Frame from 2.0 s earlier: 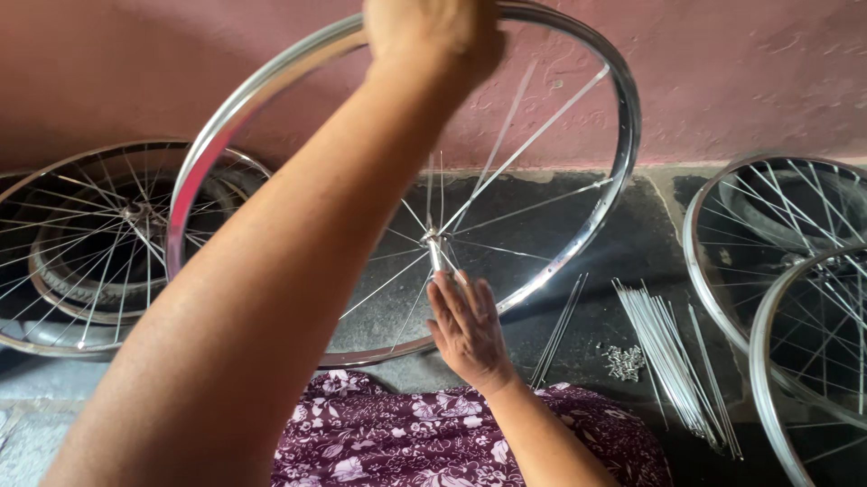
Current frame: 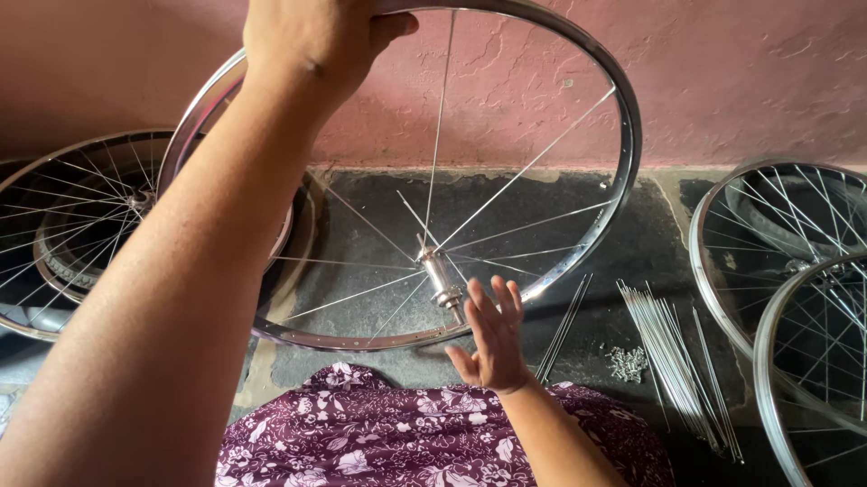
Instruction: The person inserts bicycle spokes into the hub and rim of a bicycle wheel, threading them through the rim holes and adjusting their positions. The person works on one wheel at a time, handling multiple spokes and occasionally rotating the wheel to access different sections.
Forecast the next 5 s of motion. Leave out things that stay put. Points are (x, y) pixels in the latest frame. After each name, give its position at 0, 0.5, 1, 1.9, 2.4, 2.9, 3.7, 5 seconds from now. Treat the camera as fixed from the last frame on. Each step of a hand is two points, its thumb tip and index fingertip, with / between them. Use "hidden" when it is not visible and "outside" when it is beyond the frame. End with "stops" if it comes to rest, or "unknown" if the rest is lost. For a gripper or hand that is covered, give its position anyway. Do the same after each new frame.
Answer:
partly laced chrome bicycle wheel: (413, 203) (394, 198) (365, 218) (378, 201) hidden hidden (393, 201) (387, 205)
thin steel spoke: (561, 329) (561, 329) (556, 331) (507, 381) (461, 315) (463, 309) (435, 271) (418, 244)
left hand: (405, 24)/(379, 0) (375, 27)/(341, 5) (323, 52)/(304, 38) (351, 33)/(323, 19) unknown
right hand: (448, 344)/(474, 295) (549, 290)/(561, 279) (543, 359)/(545, 361) (514, 371)/(504, 361) (473, 338)/(465, 326) (469, 333)/(463, 320) (464, 333)/(490, 250) (453, 304)/(479, 275)

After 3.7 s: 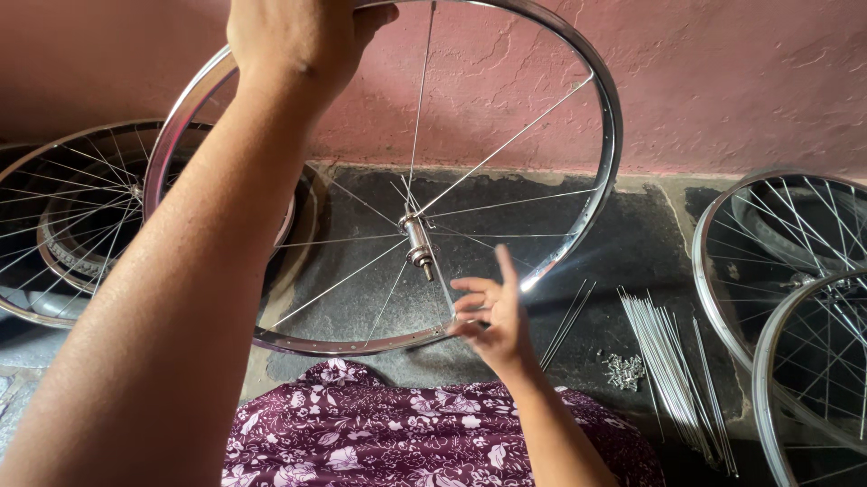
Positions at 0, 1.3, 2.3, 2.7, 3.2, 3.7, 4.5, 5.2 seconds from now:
partly laced chrome bicycle wheel: (397, 192) (391, 195) (289, 247) (291, 234) (282, 242) (288, 241) (288, 255) (293, 254)
thin steel spoke: (436, 264) (386, 250) hidden hidden hidden hidden hidden hidden
thin steel spoke: (562, 326) (562, 326) (562, 326) (542, 334) (524, 334) (449, 375) (385, 401) (312, 273)
left hand: (391, 16)/outside (379, 18)/outside (201, 63)/(151, 46) (202, 62)/(152, 53) (207, 54)/(173, 57) (212, 57)/(167, 55) (210, 60)/(163, 56) (223, 57)/(178, 47)
right hand: (463, 330)/(493, 247) (453, 301)/(481, 272) (501, 383)/(528, 373) (515, 368)/(519, 369) (495, 334)/(495, 341) outside outside (420, 315)/(432, 281)

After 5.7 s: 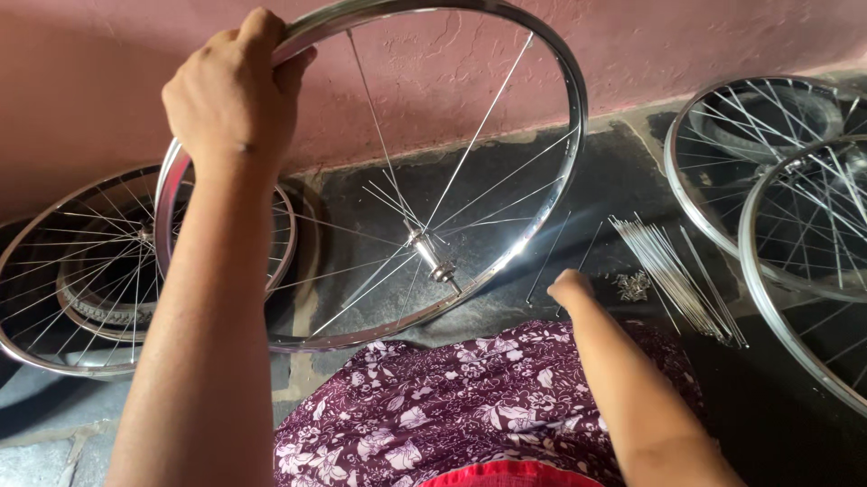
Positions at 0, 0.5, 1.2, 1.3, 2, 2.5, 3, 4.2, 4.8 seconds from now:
partly laced chrome bicycle wheel: (390, 196) (400, 175) (395, 191) (391, 195) (387, 212) (383, 207) stops
thin steel spoke: (549, 257) (541, 258) (560, 261) (561, 264) (468, 363) (463, 355) (467, 358) (459, 359) (452, 352)
left hand: (304, 49)/(272, 45) (328, 35)/(300, 22) (315, 46)/(278, 42) (307, 50)/(270, 48) (292, 67)/(252, 70) stops
right hand: (535, 281)/(550, 276) (532, 286)/(536, 285) (550, 257)/(551, 254) (560, 282)/(557, 272) (501, 428)/(485, 388) (494, 408)/(478, 370) (498, 411)/(481, 373) (497, 418)/(480, 383) (483, 405)/(467, 369)

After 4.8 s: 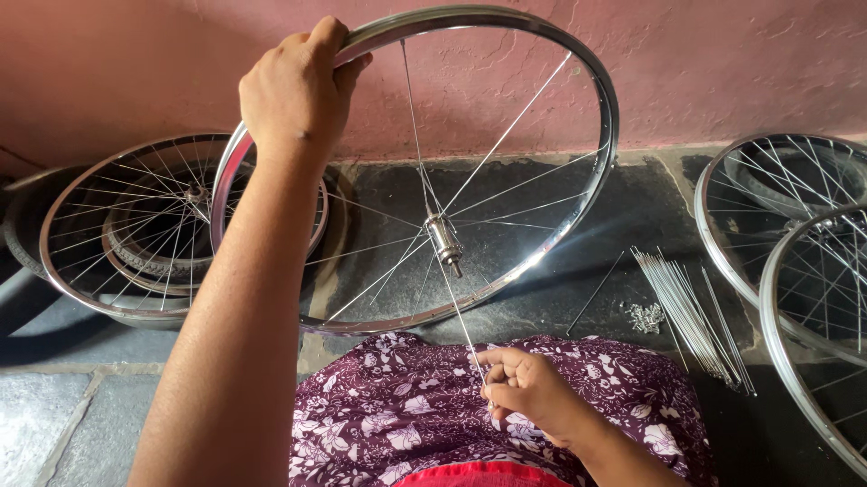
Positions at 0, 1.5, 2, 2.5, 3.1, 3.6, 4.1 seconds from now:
partly laced chrome bicycle wheel: (423, 189) (424, 184) (407, 166) (405, 166) (412, 169) (412, 181) (424, 200)
thin steel spoke: (466, 334) (436, 224) hidden hidden hidden hidden hidden
thin steel spoke: (595, 294) (595, 294) (595, 294) (599, 279) (592, 251) (466, 343) (446, 335)
left hand: (367, 51)/(332, 51) (360, 45)/(335, 36) (324, 45)/(302, 31) (325, 43)/(303, 29) (340, 40)/(322, 34) (346, 48)/(325, 35) (364, 61)/(343, 46)
right hand: (485, 393)/(473, 359) (573, 289)/(587, 282) (584, 316)/(587, 311) (576, 302)/(597, 290) (578, 265)/(578, 265) (486, 403)/(482, 399) (456, 374)/(451, 365)

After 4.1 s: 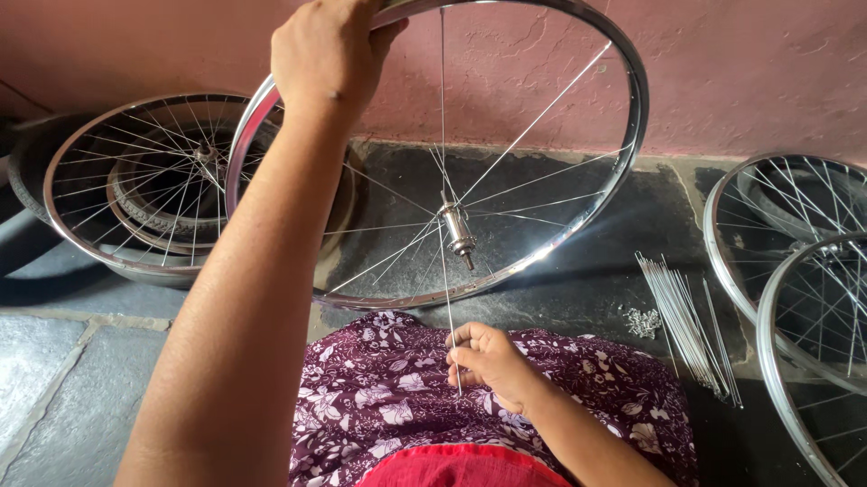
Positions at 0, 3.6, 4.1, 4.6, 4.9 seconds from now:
partly laced chrome bicycle wheel: (442, 173) hidden hidden hidden (420, 158)
thin steel spoke: (450, 308) (462, 288) stops
right hand: (452, 352)/(448, 343) (483, 353)/(478, 346) (476, 349)/(472, 340) stops

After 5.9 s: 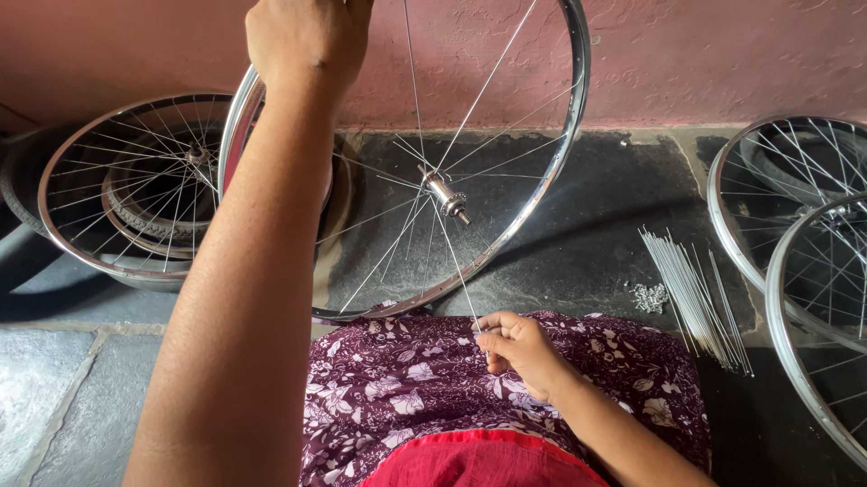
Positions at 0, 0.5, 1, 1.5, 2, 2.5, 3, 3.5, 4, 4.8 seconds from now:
partly laced chrome bicycle wheel: (415, 146) (414, 147) (425, 149) (471, 127) (493, 143) (464, 160) (484, 171) (479, 168) (477, 146) (498, 112)
thin steel spoke: (459, 276) (459, 276) (447, 206) hidden hidden hidden hidden hidden hidden hidden
left hand: outside/(333, 5) outside/(335, 1) outside outside outside (482, 20)/outside (412, 141)/outside (429, 114)/outside (440, 35)/outside (450, 236)/(420, 203)
right hand: (479, 338)/(475, 330) (478, 337)/(473, 328) (490, 272)/(500, 244) (623, 211)/(631, 204) (631, 239)/(605, 239) (526, 239)/(534, 214) (533, 248)/(529, 233) (550, 239)/(546, 236) (577, 225)/(575, 219) (595, 235)/(583, 228)

